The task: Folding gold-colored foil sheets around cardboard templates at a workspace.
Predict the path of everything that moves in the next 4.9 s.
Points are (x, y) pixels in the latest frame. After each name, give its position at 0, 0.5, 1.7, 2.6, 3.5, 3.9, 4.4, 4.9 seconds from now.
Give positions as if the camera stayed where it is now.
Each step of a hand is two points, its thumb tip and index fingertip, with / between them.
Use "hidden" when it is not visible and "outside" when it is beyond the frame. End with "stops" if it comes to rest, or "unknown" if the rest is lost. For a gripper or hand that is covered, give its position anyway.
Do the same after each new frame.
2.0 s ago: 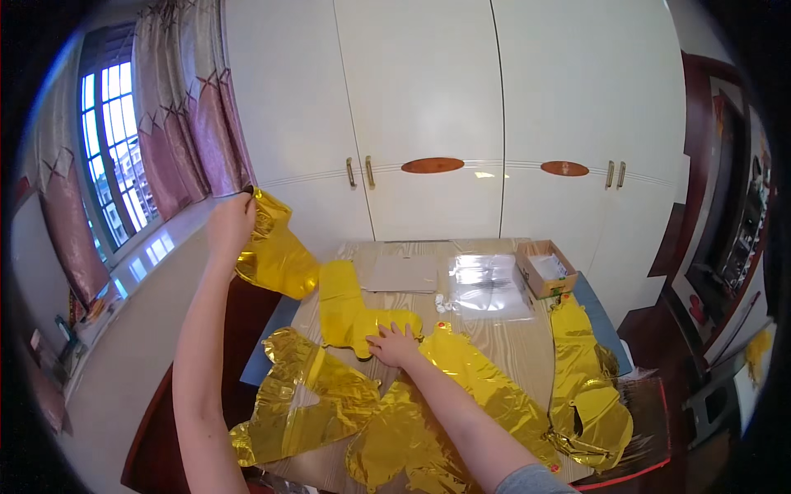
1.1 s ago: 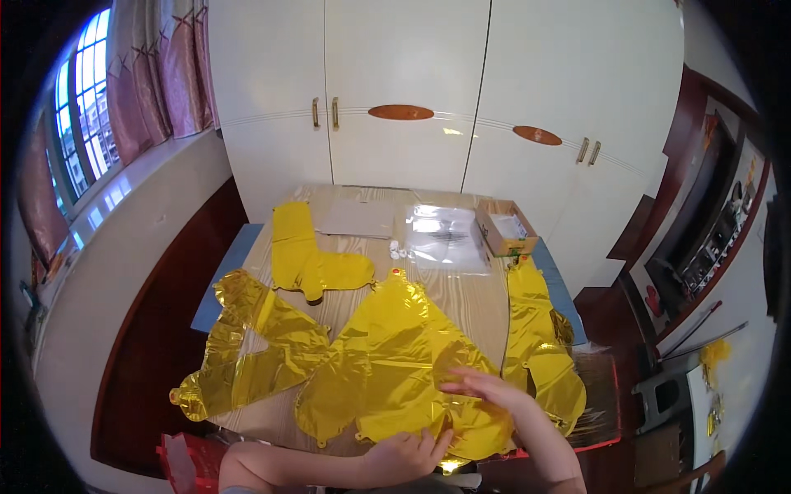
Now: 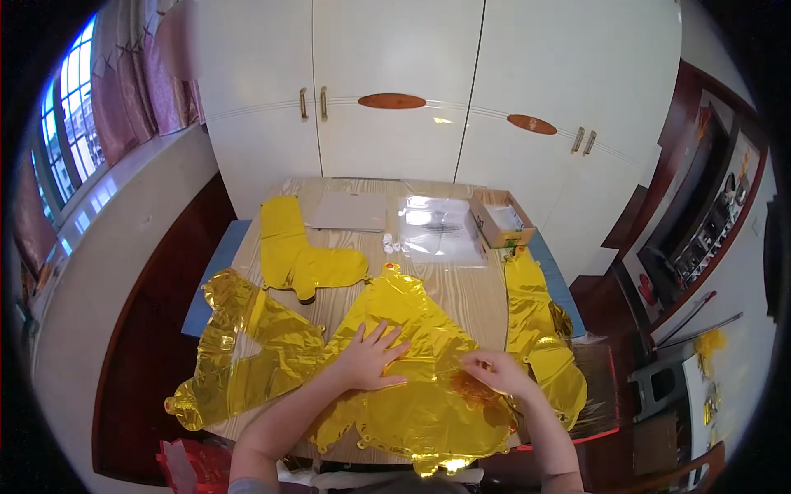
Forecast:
right hand: (467, 370)/(461, 358) (455, 365)/(450, 353) (459, 364)/(453, 352) (457, 361)/(453, 347) (466, 334)/(455, 321) (449, 359)/(445, 349) (435, 367)/(431, 349) (431, 378)/(426, 327)

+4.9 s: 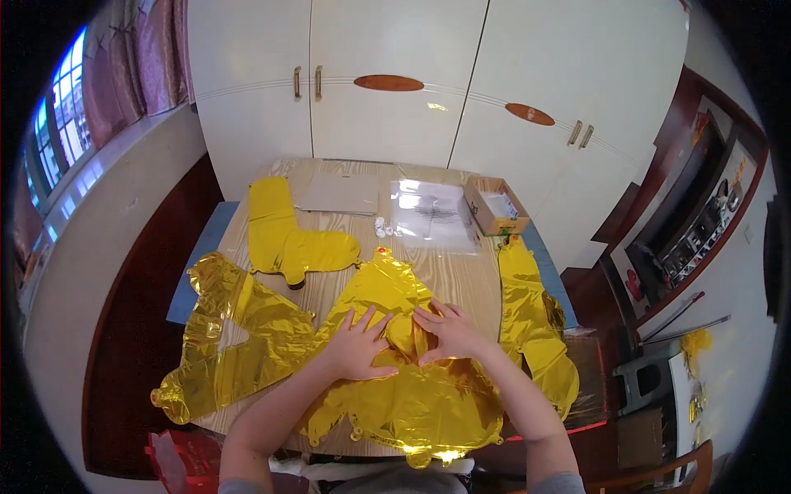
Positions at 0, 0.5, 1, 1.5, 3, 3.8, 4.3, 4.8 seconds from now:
left hand: (392, 372)/(392, 335) (386, 350)/(388, 337) (408, 351)/(417, 333) (407, 348)/(416, 325) unknown

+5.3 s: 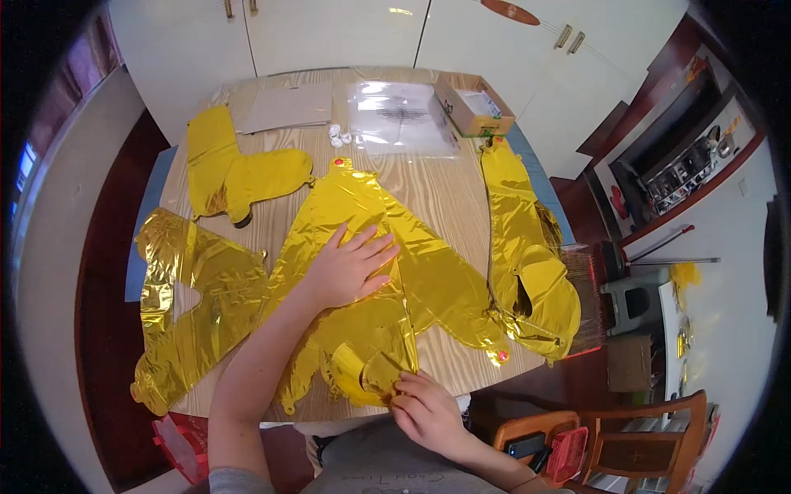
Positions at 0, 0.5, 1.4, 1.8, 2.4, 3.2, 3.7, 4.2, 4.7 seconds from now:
right hand: (396, 408)/(398, 399) (437, 374)/(434, 348) (407, 390)/(407, 356) (402, 397)/(400, 335) (405, 403)/(393, 329) (407, 415)/(403, 341) (422, 408)/(419, 397) (430, 415)/(412, 399) (417, 412)/(417, 402)

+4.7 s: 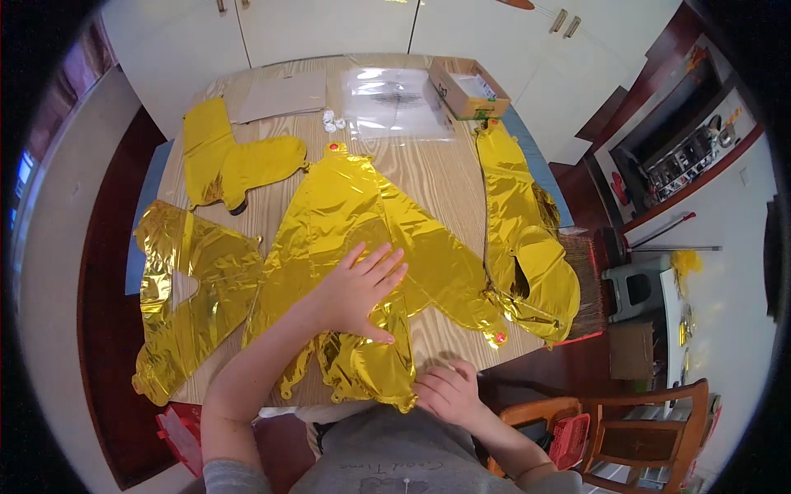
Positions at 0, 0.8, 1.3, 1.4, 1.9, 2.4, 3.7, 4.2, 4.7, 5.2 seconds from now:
L-shaped gold foil balloon: (367, 321) (365, 320) (365, 321) (365, 321) (365, 321) (365, 322) hidden (359, 307) stops
right hand: (415, 396)/(415, 385) (415, 401)/(412, 387) (411, 379)/(408, 336) (412, 382)/(406, 323) (418, 391)/(405, 348) (437, 367)/(425, 343) (441, 269)/(454, 235) (443, 266)/(448, 239) (450, 290)/(460, 255) (461, 274)/(468, 242)

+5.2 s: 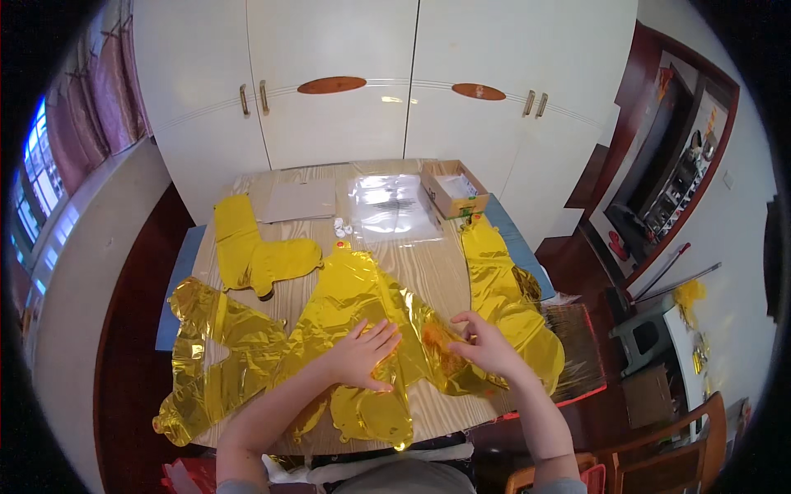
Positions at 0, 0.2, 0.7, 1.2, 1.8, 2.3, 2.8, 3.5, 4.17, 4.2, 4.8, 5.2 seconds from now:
left hand: (389, 390)/(396, 335) (389, 387)/(394, 334) (379, 328)/(373, 306) (371, 337)/(367, 304) (367, 339)/(366, 301) (365, 340)/(366, 301) (385, 296)/(375, 269) (390, 303)/(393, 276) (399, 365)/(391, 316) stops
right hand: (448, 348)/(453, 322) (424, 355)/(425, 329) (353, 369)/(362, 350) (418, 372)/(405, 364) (420, 381)/(408, 372) (420, 383)/(409, 377) stops

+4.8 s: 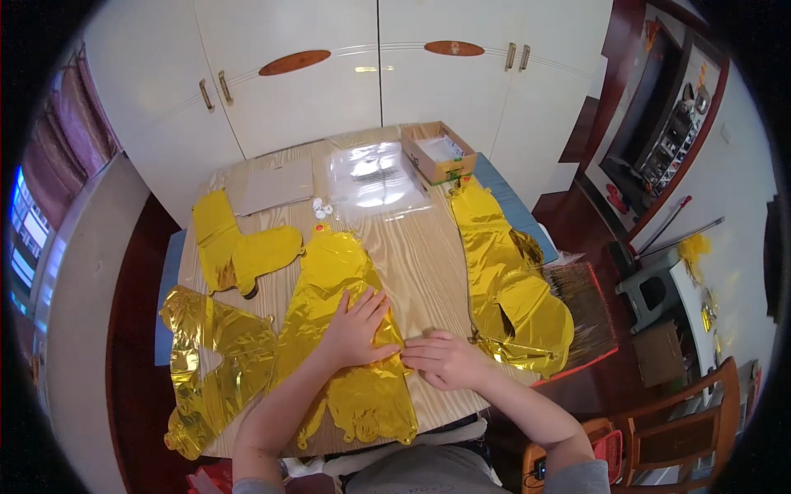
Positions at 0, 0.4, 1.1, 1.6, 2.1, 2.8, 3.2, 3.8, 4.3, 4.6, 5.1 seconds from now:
left hand: (397, 348)/(385, 301) (397, 347)/(386, 303) (394, 337)/(377, 287) (388, 318)/(368, 258) (387, 299)/(371, 241) unknown
right hand: (422, 366)/(409, 362) (421, 369)/(409, 365) (419, 369)/(416, 366) (420, 372)/(412, 368) (422, 371)/(414, 368) (430, 377)/(417, 374) (408, 312)/(385, 304) (432, 358)/(412, 355) (439, 375)/(419, 369) (429, 368)/(414, 368) (387, 322)/(386, 295)

